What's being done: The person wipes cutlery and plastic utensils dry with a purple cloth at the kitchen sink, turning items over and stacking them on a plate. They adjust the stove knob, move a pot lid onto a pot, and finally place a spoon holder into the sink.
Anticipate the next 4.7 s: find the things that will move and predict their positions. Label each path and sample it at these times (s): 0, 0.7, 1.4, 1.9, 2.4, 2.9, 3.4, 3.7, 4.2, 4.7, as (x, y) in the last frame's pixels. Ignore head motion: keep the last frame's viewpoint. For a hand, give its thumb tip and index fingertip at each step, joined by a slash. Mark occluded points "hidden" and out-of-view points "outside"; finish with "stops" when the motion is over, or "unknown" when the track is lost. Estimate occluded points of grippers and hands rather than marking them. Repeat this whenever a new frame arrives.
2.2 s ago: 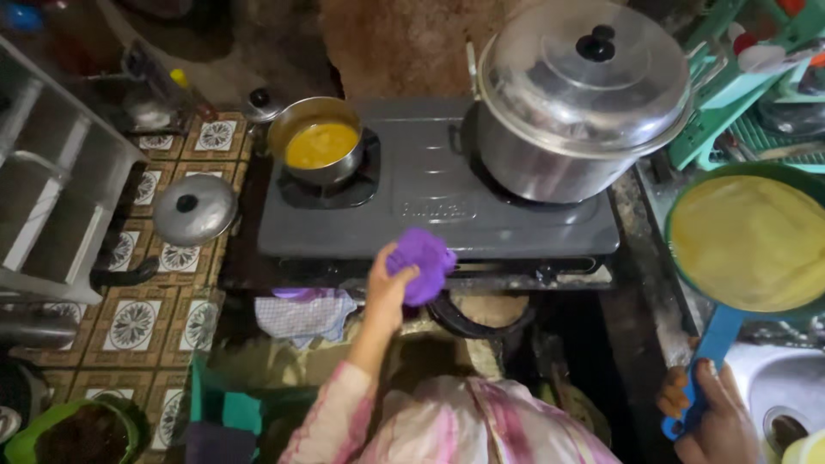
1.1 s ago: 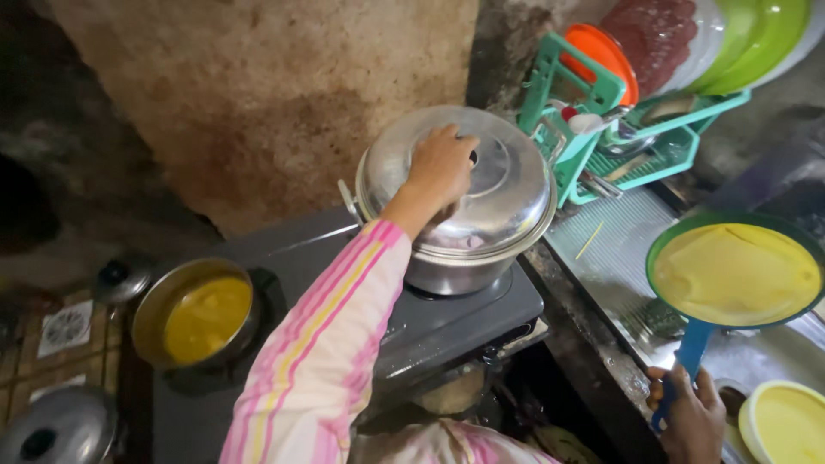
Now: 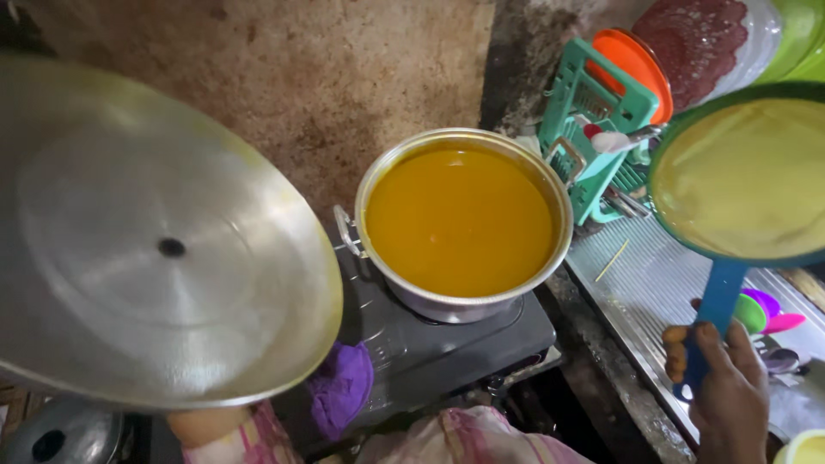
strainer with blue handle: (748, 178) (719, 161) (811, 265) (772, 265) (786, 420) outside outside hidden hidden hidden
large metal pot lid: (161, 242) (372, 171) (449, 209) (445, 208) (433, 210) (454, 213) stops
left hand: (218, 275)/(199, 264) (327, 161)/(318, 143) (451, 187)/(458, 181) (443, 186)/(457, 178) (457, 191)/(459, 162) (453, 420)/(456, 394) outside/(433, 439) (404, 395)/(385, 383) (403, 377)/(382, 378) (405, 372)/(383, 374)
right hand: (705, 326)/(697, 305) (672, 317)/(662, 299) (718, 390)/(712, 371) (691, 396)/(688, 382) outside outside (750, 442)/(767, 438) (551, 352)/(555, 336) (526, 319)/(522, 315) (485, 375)/(497, 369)

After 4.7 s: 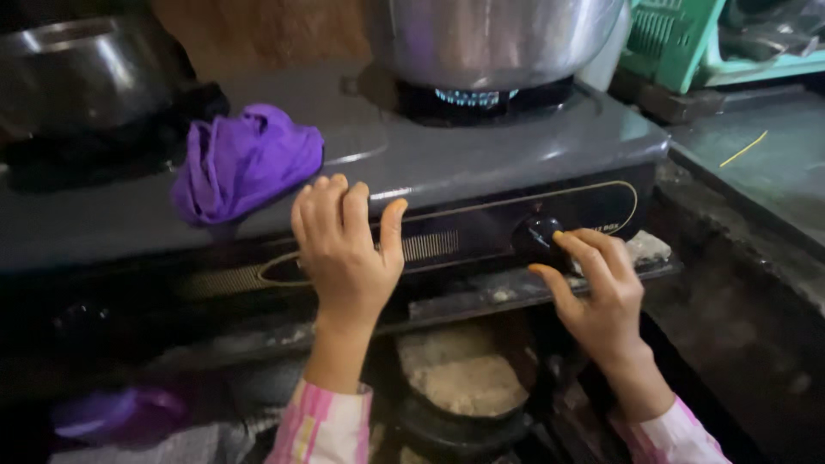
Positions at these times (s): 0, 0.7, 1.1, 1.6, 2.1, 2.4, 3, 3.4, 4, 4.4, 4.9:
left hand: (400, 201)/(361, 189) (406, 202)/(367, 189) (402, 203)/(366, 189) (398, 201)/(363, 187) (402, 210)/(362, 192) (411, 247)/(367, 214) (416, 312)/(382, 299) (411, 299)/(370, 270) (416, 309)/(389, 296) (411, 326)/(390, 310) (415, 315)/(393, 309)
right hand: (541, 265)/(565, 237) (543, 261)/(557, 231) (619, 156)/(629, 130) (619, 157)/(626, 133) (634, 157)/(634, 137) (640, 172)/(636, 163) (609, 220)/(613, 209) (586, 211)/(587, 196) (604, 249)/(601, 202) outside outside

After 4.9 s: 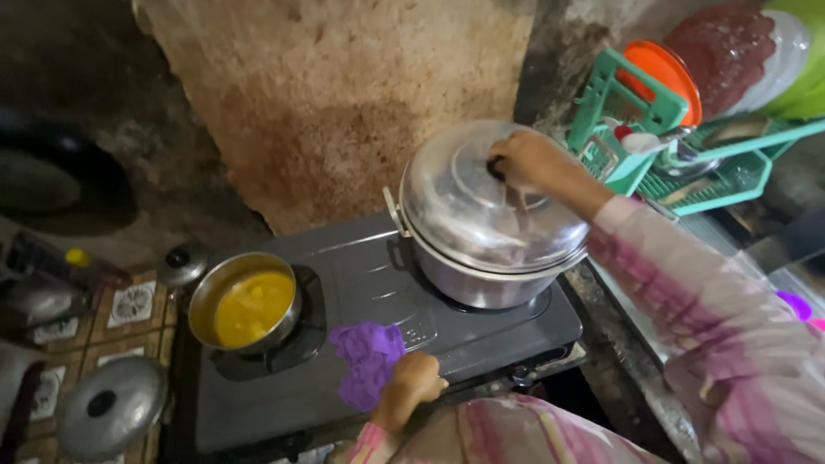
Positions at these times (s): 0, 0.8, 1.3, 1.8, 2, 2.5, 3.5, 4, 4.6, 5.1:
large metal pot lid: (496, 191) (543, 142) (502, 187) (503, 194) stops
left hand: (444, 386)/(428, 379) (442, 383)/(426, 381) (443, 389)/(429, 384) (446, 388)/(430, 383) (446, 388)/(430, 383) (446, 393)/(431, 386) (454, 413)/(449, 404) (450, 394)/(444, 380) (241, 377)/(241, 366) (260, 334)/(256, 325)
right hand: (491, 165)/(489, 156) (583, 107)/(574, 94) (511, 166)/(493, 161) (509, 175)/(492, 171) (510, 175)/(493, 173) (515, 179)/(495, 175) (468, 377)/(465, 348) (515, 430)/(526, 392) (472, 434)/(466, 396) (402, 419)/(402, 383)

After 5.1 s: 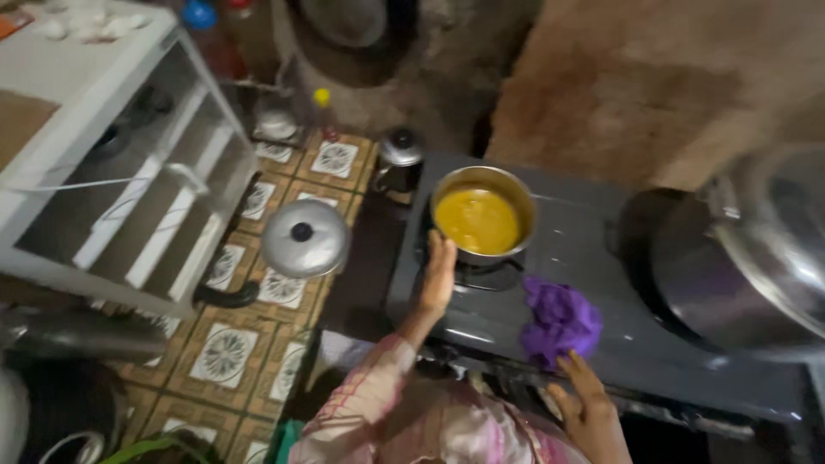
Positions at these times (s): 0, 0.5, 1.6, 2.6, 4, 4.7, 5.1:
purple cloth: (559, 322) (559, 322) (559, 322) (532, 299) outside outside outside
small metal pot lid: (304, 237) (305, 240) (474, 222) (493, 248) stops
left hand: (449, 242)/(434, 229) (321, 240)/(313, 216) (482, 216)/(490, 204) (534, 351)/(551, 324) outside outside outside
right hand: (554, 387)/(567, 356) (508, 350)/(512, 325) (540, 323)/(548, 307) outside outside outside outside

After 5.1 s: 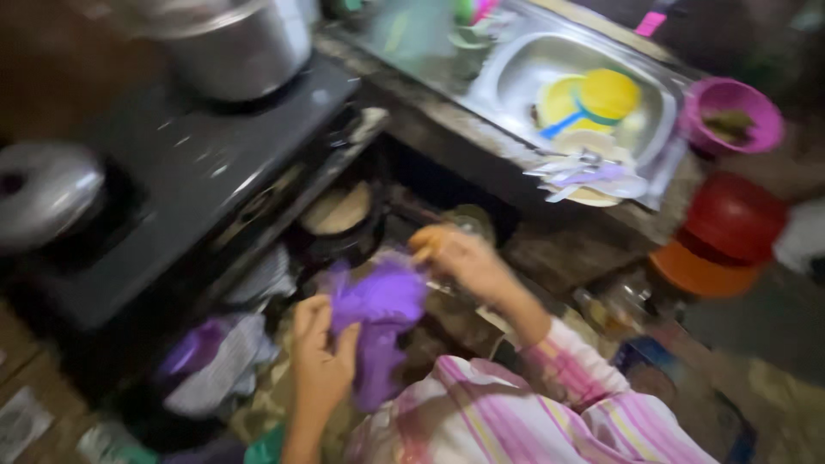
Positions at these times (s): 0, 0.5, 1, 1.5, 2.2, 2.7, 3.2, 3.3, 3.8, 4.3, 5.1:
purple cloth: (378, 316) (519, 247) (527, 217) (489, 162) (525, 135) (585, 179) (571, 175) (566, 172) (563, 54) (573, 106) (540, 118)
green plastic ladle: (465, 10) (465, 10) (465, 10) (465, 10) (465, 10) (465, 10) (458, 32) (460, 21) (543, 1) (603, 65) (541, 58)
left hand: (360, 329)/(345, 306) (551, 254)/(554, 235) (516, 218)/(513, 195) (488, 176)/(499, 162) (512, 127)/(519, 120) (485, 53)/(484, 53) (450, 22)/(450, 21) (449, 15)/(451, 12) (526, 21)/(538, 5) (548, 121)/(537, 138) (524, 97)/(518, 98)
right hand: (431, 251)/(417, 245) (536, 237)/(520, 232) (554, 186)/(529, 189) (507, 170)/(508, 161) (518, 149)/(544, 106) (602, 170)/(608, 160) (608, 170)/(593, 164) (603, 168)/(593, 162) (539, 80)/(591, 39) (605, 92)/(599, 94) (540, 108)/(543, 88)

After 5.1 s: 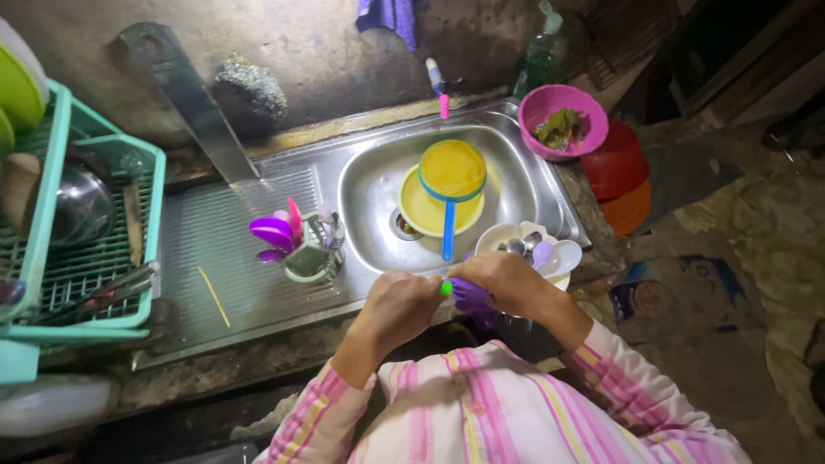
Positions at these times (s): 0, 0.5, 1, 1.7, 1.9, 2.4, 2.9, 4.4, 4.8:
purple cloth: (473, 300) (503, 276) (482, 332) (535, 318) (540, 307) (534, 312) (452, 264) (454, 331) (528, 319)
green plastic ladle: (447, 287) (474, 274) (498, 251) (522, 251) (516, 254) stops
purple plastic rice spoon: (269, 232) (269, 232) (269, 232) (269, 232) (269, 232) (263, 223) (422, 250) (430, 240) (536, 248)
left hand: (440, 296)/(433, 298) (452, 300)/(436, 301) (472, 326)/(456, 272) (437, 310)/(428, 289) (364, 273)/(359, 267) (295, 229)/(282, 220) (423, 252)/(424, 236) (399, 235)/(398, 220) (418, 269)/(417, 253)
right hand: (462, 290)/(448, 272) (509, 250)/(506, 242) (469, 307)/(462, 298) (509, 292)/(518, 281) (518, 287)/(517, 281) (512, 294)/(510, 282) (443, 293)/(445, 230) (446, 298)/(429, 307) (529, 274)/(537, 276)

